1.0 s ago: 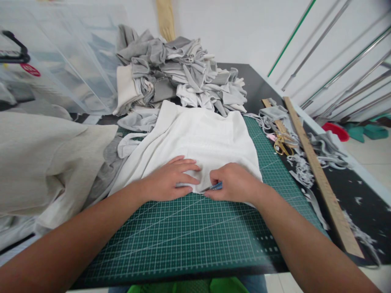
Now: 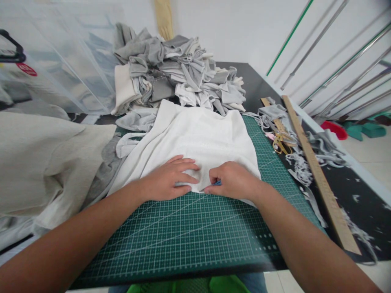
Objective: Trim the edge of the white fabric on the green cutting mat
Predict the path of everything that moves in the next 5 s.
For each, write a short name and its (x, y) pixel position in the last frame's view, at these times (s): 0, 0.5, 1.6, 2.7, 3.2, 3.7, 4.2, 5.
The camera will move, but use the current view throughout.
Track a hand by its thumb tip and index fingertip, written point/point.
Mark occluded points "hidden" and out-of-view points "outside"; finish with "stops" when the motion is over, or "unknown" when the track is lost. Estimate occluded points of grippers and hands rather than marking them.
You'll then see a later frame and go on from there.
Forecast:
blue thread snips: (216, 185) (218, 186) (219, 183) (220, 184) (220, 184) (219, 184) (219, 185) (224, 182)
right hand: (207, 190)/(215, 185) (208, 193)/(217, 188) (210, 190)/(219, 185) (211, 194)/(219, 188) (211, 193)/(219, 186) (210, 194)/(219, 187) (211, 194)/(218, 187) (216, 191)/(224, 186)

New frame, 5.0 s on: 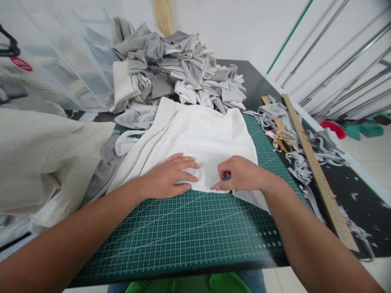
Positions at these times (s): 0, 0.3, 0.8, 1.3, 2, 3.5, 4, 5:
blue thread snips: (224, 180) (223, 180) (223, 180) (222, 181) (222, 184) (221, 187) (220, 182) (238, 148)
left hand: (189, 187)/(198, 184) (189, 187)/(199, 184) (189, 187)/(198, 184) (189, 186)/(199, 184) (189, 186)/(198, 184) (188, 187)/(198, 184) (190, 178)/(194, 180) (184, 183)/(194, 176)
right hand: (216, 189)/(224, 184) (216, 190)/(223, 184) (214, 191)/(222, 184) (215, 192)/(222, 184) (215, 195)/(222, 186) (213, 199)/(220, 191) (212, 192)/(220, 187) (232, 149)/(242, 152)

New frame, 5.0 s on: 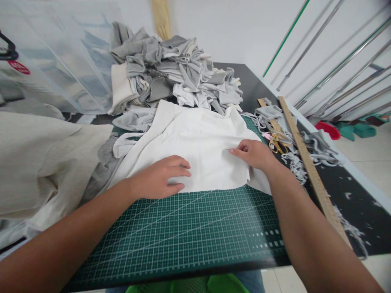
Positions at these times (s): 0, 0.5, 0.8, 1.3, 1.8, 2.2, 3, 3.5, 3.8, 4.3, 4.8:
blue thread snips: (235, 150) (209, 168) (202, 178) (216, 168) (207, 179) (201, 192) (196, 193) stops
left hand: (182, 185)/(192, 178) (184, 181)/(192, 173) (184, 181)/(191, 174) (184, 186)/(193, 175) (191, 191)/(198, 174) stops
right hand: (230, 150)/(240, 153) (198, 172)/(208, 169) (193, 182)/(202, 183) (213, 170)/(230, 175) (198, 187)/(206, 178) (194, 203)/(204, 191) (192, 202)/(201, 193) (193, 200)/(203, 193) stops

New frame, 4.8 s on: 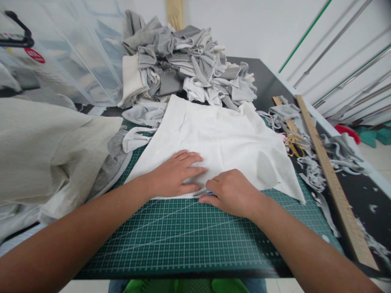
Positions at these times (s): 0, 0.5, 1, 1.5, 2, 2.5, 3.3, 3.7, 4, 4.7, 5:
right hand: (201, 199)/(210, 192) (201, 199)/(210, 191) (203, 200)/(212, 191) (202, 199)/(212, 191) (202, 200)/(211, 192) (202, 200)/(211, 192) (201, 200)/(210, 192) (201, 200)/(211, 192) (202, 202)/(211, 195) (202, 206)/(213, 197) (201, 208)/(212, 199)

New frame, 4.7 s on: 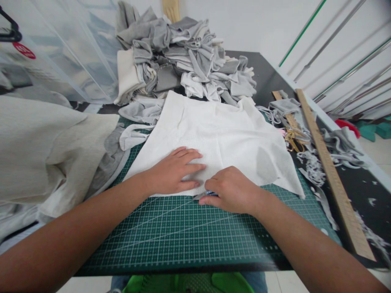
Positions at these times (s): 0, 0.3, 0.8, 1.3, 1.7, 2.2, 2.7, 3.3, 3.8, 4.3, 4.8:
blue thread snips: (205, 195) (205, 195) (205, 198) (202, 209) (200, 212) (205, 192) (201, 192) stops
right hand: (201, 202)/(212, 194) (201, 205)/(211, 195) (200, 206)/(212, 197) (196, 223)/(209, 208) (196, 226)/(211, 210) (199, 202)/(209, 192) stops

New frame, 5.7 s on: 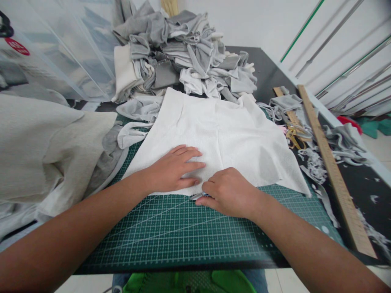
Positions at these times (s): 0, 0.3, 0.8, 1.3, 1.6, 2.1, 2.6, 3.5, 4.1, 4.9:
blue thread snips: (200, 195) (200, 196) (200, 197) (200, 198) (200, 199) (193, 223) (205, 193) (204, 194) (197, 205) (197, 192)
right hand: (198, 202)/(208, 194) (198, 203)/(208, 193) (198, 204)/(209, 195) (198, 205)/(208, 195) (198, 206)/(208, 195) (191, 235)/(205, 220) (199, 200)/(209, 192) (199, 202)/(209, 192) (194, 212)/(207, 202) (193, 200)/(203, 190)

